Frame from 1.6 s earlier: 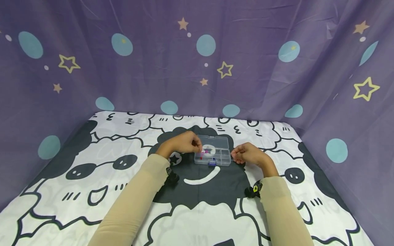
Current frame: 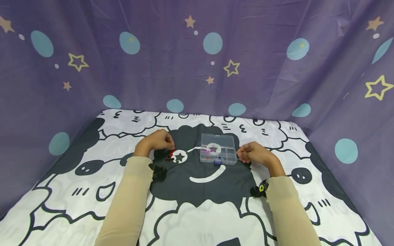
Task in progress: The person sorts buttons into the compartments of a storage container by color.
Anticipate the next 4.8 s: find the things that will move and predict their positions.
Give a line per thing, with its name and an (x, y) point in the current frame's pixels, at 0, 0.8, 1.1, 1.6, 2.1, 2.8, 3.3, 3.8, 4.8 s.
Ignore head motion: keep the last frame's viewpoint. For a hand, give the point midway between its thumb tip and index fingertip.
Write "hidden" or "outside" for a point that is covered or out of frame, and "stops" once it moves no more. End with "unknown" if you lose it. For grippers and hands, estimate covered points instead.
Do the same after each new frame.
red button: (172, 150) (173, 150) (174, 149) (178, 147) (184, 146) (194, 148) (202, 152) (203, 156) (203, 159)
left hand: (169, 148) (168, 149) (167, 147) (171, 146) (180, 145) (188, 148) (197, 153) (199, 154) (177, 145)

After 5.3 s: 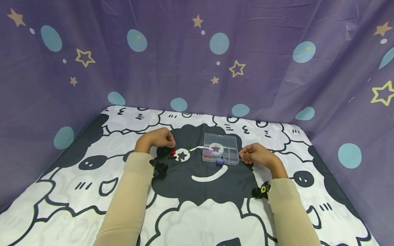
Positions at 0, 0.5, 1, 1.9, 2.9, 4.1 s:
red button: (174, 152) (174, 152) (174, 151) (175, 151) (185, 147) (206, 151)
left hand: (170, 145) (168, 150) (168, 151) (164, 148) (174, 144) (196, 148)

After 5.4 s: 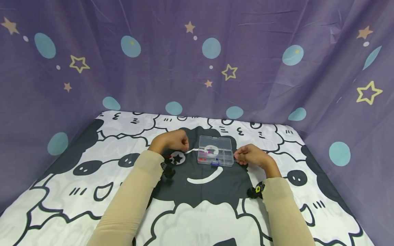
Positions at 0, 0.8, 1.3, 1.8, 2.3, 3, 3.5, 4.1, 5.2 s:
red button: (171, 158) (171, 158) (171, 158) (170, 157) (171, 155) (173, 147) (180, 146) (186, 146) (196, 149)
left hand: (181, 151) (167, 154) (165, 157) (165, 157) (165, 155) (168, 145) (175, 145) (182, 145) (191, 148)

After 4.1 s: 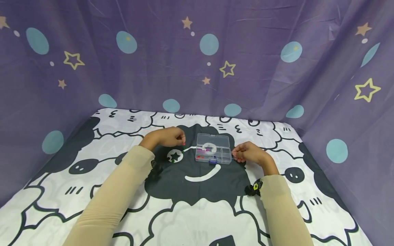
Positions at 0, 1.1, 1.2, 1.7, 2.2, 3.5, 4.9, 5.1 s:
red button: (184, 144) (194, 147) (195, 148) (199, 151) (200, 157) hidden hidden hidden
left hand: (180, 143) (189, 146) (190, 147) (193, 151) (195, 151) (178, 146) (180, 150) (180, 150)

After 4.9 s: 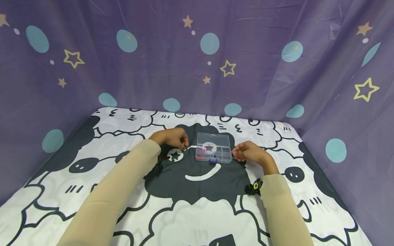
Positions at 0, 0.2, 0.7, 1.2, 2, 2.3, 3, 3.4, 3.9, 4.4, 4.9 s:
green button: (185, 149) (185, 149) (185, 150) (186, 147) (198, 146) (202, 147) (210, 149) (217, 150) (222, 153) (224, 158) (224, 158)
left hand: (180, 149) (181, 149) (180, 149) (181, 147) (192, 145) (197, 146) (205, 148) (212, 150) (219, 153) (221, 154) (216, 152)

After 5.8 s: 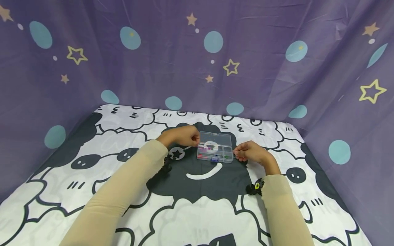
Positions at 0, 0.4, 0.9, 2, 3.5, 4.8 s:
green button: hidden hidden (183, 151) (183, 149) (194, 147) (213, 149)
left hand: (192, 145) (183, 147) (179, 151) (178, 150) (188, 147) (207, 149)

